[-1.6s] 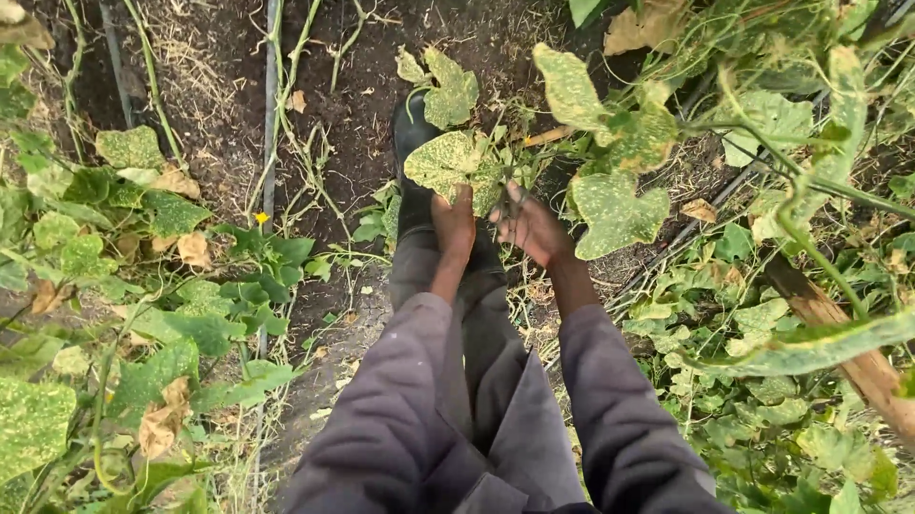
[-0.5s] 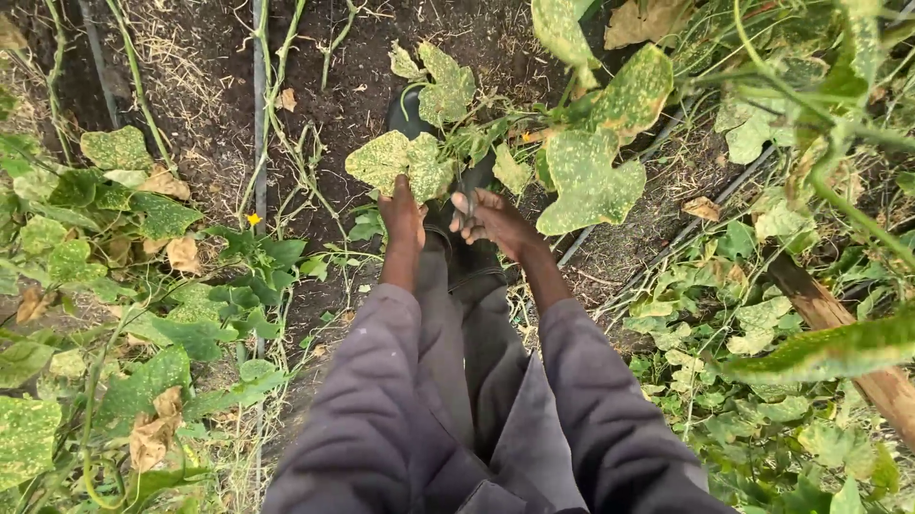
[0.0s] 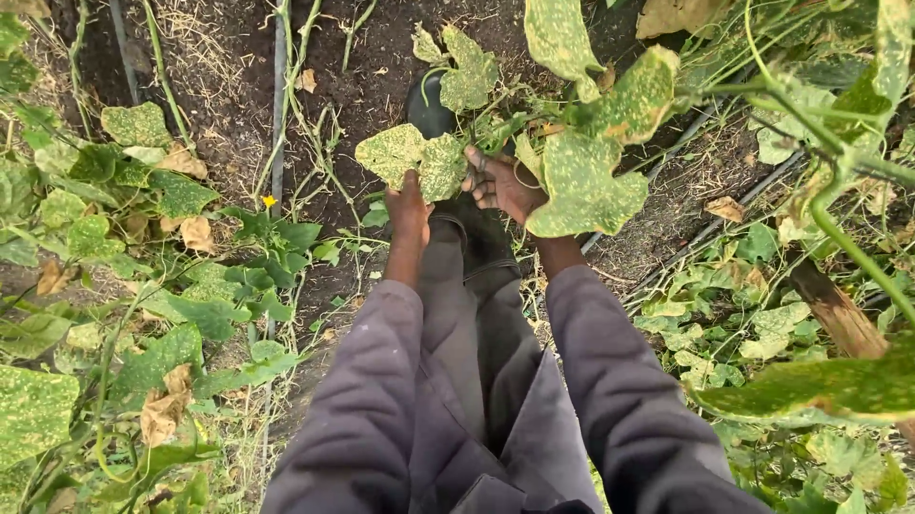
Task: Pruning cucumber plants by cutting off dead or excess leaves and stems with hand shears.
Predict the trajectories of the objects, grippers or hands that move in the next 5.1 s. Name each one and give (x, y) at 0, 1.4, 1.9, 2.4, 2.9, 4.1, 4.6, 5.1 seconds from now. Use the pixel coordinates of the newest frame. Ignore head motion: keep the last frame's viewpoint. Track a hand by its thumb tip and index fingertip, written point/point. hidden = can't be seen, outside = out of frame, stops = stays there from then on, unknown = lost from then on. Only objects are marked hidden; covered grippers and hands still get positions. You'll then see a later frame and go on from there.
grey-handled scissors: (479, 164) (489, 172) (599, 190) (705, 180) (720, 135) (729, 106) (756, 105) (796, 119)
yellow speckled leaf: (409, 158) (415, 161) (477, 154) (485, 150) stops
green leaf with orange edge: hidden hidden (766, 9) (766, 9) (766, 9) (766, 9) (733, 64) (705, 112)
left hand: (414, 170)/(387, 191) (426, 175)/(413, 177) (514, 186)/(498, 174) (846, 27)/outside (721, 77)/(723, 25) (682, 94)/(664, 36) (731, 60)/(731, 15) (740, 54)/(744, 44)
right hand: (470, 149)/(467, 167) (476, 174)/(499, 188) (587, 190)/(594, 208) (690, 179)/(699, 201) (693, 161)/(722, 177) (709, 133)/(766, 148) (725, 126)/(759, 155) (767, 136)/(802, 159)

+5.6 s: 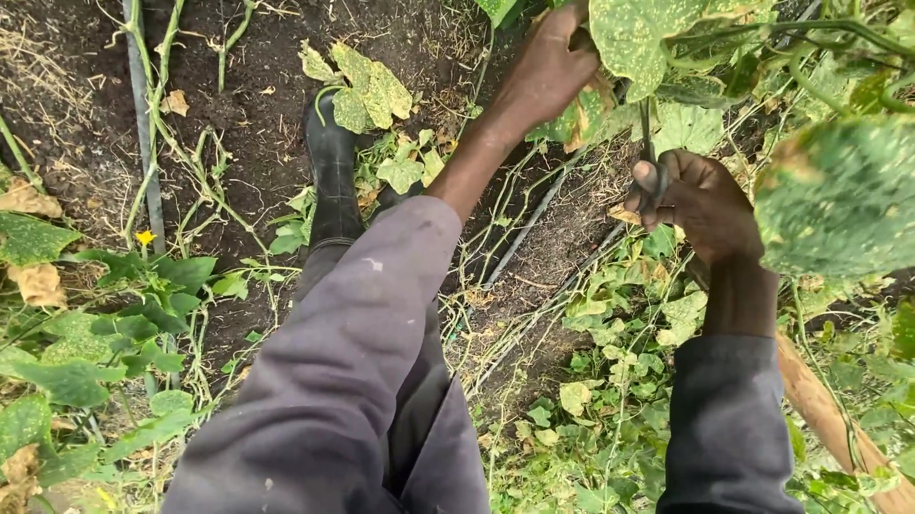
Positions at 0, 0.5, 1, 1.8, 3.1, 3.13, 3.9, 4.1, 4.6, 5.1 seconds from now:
grey-handled scissors: (648, 150) (641, 135) (638, 106) (611, 171) (641, 81) (645, 78) (694, 30) (691, 25) (686, 21) (608, 128)
green leaf with orange edge: (575, 120) (562, 115) (568, 133) (552, 92) (543, 60) (543, 57) (524, 38) (517, 47) (516, 56) (460, 82)
left hand: (590, 53)/(598, 16) (580, 50)/outside (590, 75)/(607, 40) (531, 17)/(532, 0) outside outside outside outside outside (443, 23)/(463, 37)
right hand: (642, 179)/(666, 191) (626, 144)/(669, 159) (622, 93)/(652, 116) (596, 187)/(629, 210) (616, 115)/(651, 145) (620, 111)/(649, 137) (681, 81)/(742, 59) (668, 67)/(720, 39) (675, 91)/(716, 55) (583, 175)/(614, 180)

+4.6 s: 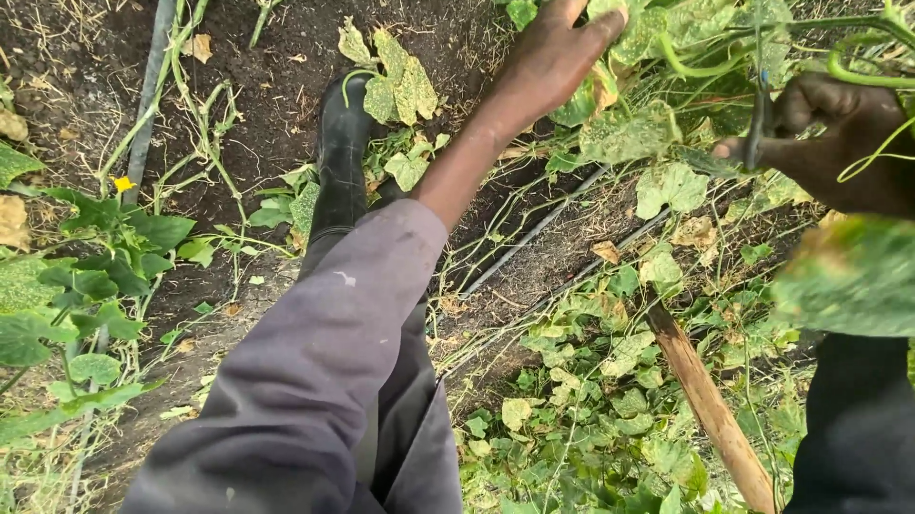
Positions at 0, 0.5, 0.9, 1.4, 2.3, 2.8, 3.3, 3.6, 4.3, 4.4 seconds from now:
grey-handled scissors: (758, 107) (673, 184) (578, 179) (613, 106) (675, 166) (675, 149) (634, 157) (623, 167) (566, 233) (558, 243)
green leaf with orange edge: (589, 94) (522, 104) (498, 103) (542, 35) (474, 97) stops
cucumber vine on orange twine: (665, 111) (665, 111) (665, 111) (665, 111) (665, 111) (674, 130) (632, 131) (617, 133) (618, 144) (618, 144)
left hand: (625, 17)/outside (543, 48)/(549, 64) (531, 53)/(536, 69) outside (582, 145)/(555, 124) (643, 124)/(639, 99) (585, 146)/(598, 119) (578, 156)/(590, 126) (519, 130)/(523, 110) (517, 126)/(521, 106)
right hand: (732, 164)/(776, 143) (640, 222)/(667, 232) (549, 201)/(559, 214) (621, 103)/(594, 126) (656, 170)/(670, 180) (672, 166)/(671, 171) (619, 166)/(636, 179) (609, 176)/(628, 190) (552, 241)/(572, 253) (543, 255)/(563, 268)

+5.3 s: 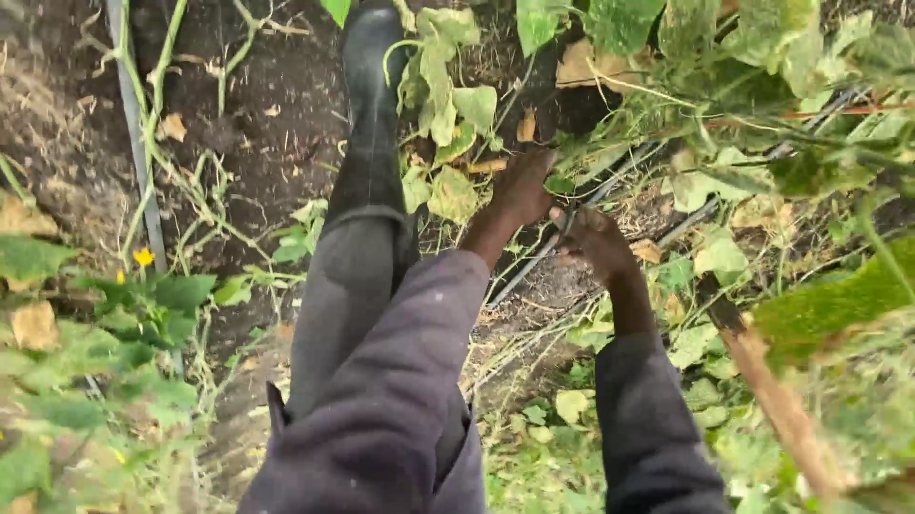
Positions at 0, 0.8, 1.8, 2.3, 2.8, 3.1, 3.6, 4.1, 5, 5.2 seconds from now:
grey-handled scissors: (568, 221) (543, 226) (496, 194) (557, 199) (575, 172) (595, 174) (579, 173) (614, 167) (626, 177) (662, 197)
cucumber vine on orange twine: (600, 150) (563, 158) (524, 143) (544, 142) (553, 142) (547, 143) (542, 135) (548, 144) (561, 129) (545, 128)
left hand: (544, 197)/(552, 156) (521, 191)/(530, 166) (469, 177)/(463, 139) (471, 185)/(482, 164) (480, 184)/(489, 172) (481, 188)/(489, 183) (492, 197)/(496, 185) (472, 187)/(484, 170) (476, 179)/(487, 169) (472, 176)/(482, 164)
right hand: (564, 219)/(559, 221) (536, 231)/(537, 237) (492, 208)/(502, 176) (543, 208)/(556, 207) (564, 194)/(572, 182) (620, 191)/(615, 182) (574, 194)/(570, 178) (585, 172)/(609, 183) (645, 170)/(606, 179) (696, 205)/(654, 208)

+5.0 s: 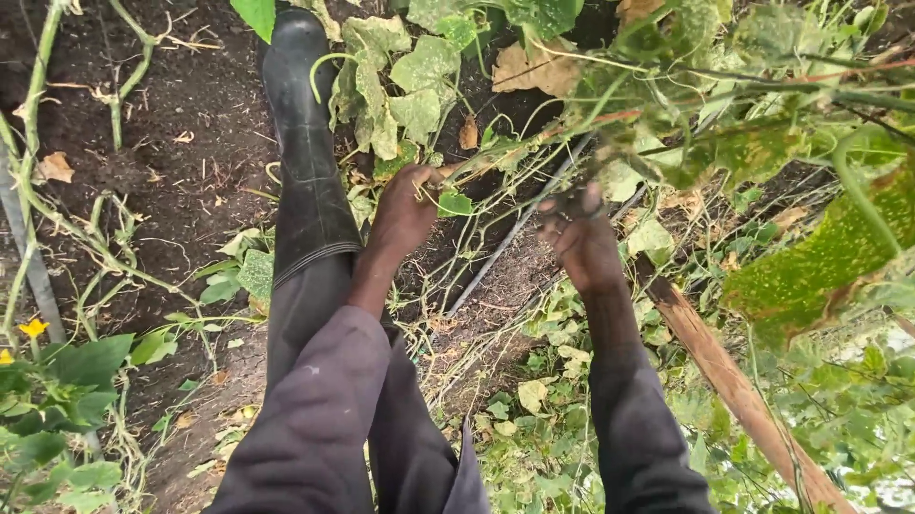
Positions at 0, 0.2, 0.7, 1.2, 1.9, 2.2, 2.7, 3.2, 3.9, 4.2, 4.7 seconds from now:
grey-handled scissors: (582, 188) (614, 203) (552, 234) (551, 207) (515, 205) (484, 223) (507, 217) (608, 187) (554, 188) (540, 211) (527, 223)
cucumber vine on orange twine: (518, 147) (503, 147) (502, 156) (495, 151) (494, 139) (496, 135) (493, 135) (517, 141) (529, 139) (527, 128) (525, 126)
left hand: (432, 201)/(442, 191) (428, 199)/(437, 186) (426, 204)/(435, 192) (426, 198)/(435, 189) (426, 192)/(440, 174) (480, 189)/(472, 171) (460, 168)/(458, 167) (483, 178)/(481, 176) (494, 185)/(477, 142) (533, 167)/(514, 126) (514, 156)/(485, 133)
right hand: (600, 180)/(563, 191) (646, 208)/(609, 215) (570, 230)/(538, 244) (581, 196)/(556, 214) (532, 184)/(510, 207) (502, 211)/(487, 227) (514, 223)/(507, 233) (629, 182)/(592, 187) (580, 178)/(539, 150) (558, 210)/(529, 189) (541, 226)/(519, 240)

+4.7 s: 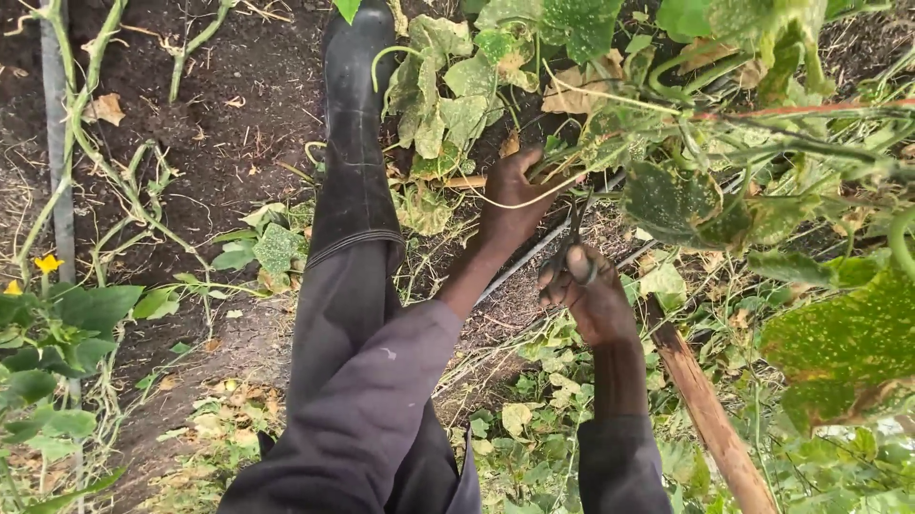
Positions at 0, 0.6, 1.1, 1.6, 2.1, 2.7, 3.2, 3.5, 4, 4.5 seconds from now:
grey-handled scissors: (570, 246) (636, 238) (677, 183) (654, 171) (631, 180) (591, 226) (585, 228) (599, 206) (591, 182) (603, 175)
cucumber vine on orange twine: (586, 150) (585, 151) (579, 147) (573, 135) (564, 134) (575, 149) (562, 154) (568, 152) (572, 159) (579, 165)
left hand: (570, 178)/(542, 150) (540, 165)/(525, 119) (532, 146)/(522, 120) (526, 136)/(519, 116) (516, 134)/(512, 112) (519, 162)/(527, 135) (519, 164)/(518, 137) (521, 172)/(530, 145) (521, 172)/(533, 151) (531, 178)/(535, 160)
right hand: (585, 251)/(558, 261) (646, 246)/(614, 254) (700, 180)/(664, 192) (683, 166)/(643, 161) (666, 177)/(622, 176) (652, 252)/(581, 251) (648, 257)/(575, 246) (666, 231)/(593, 227) (642, 203)/(597, 192) (640, 183)/(572, 179)

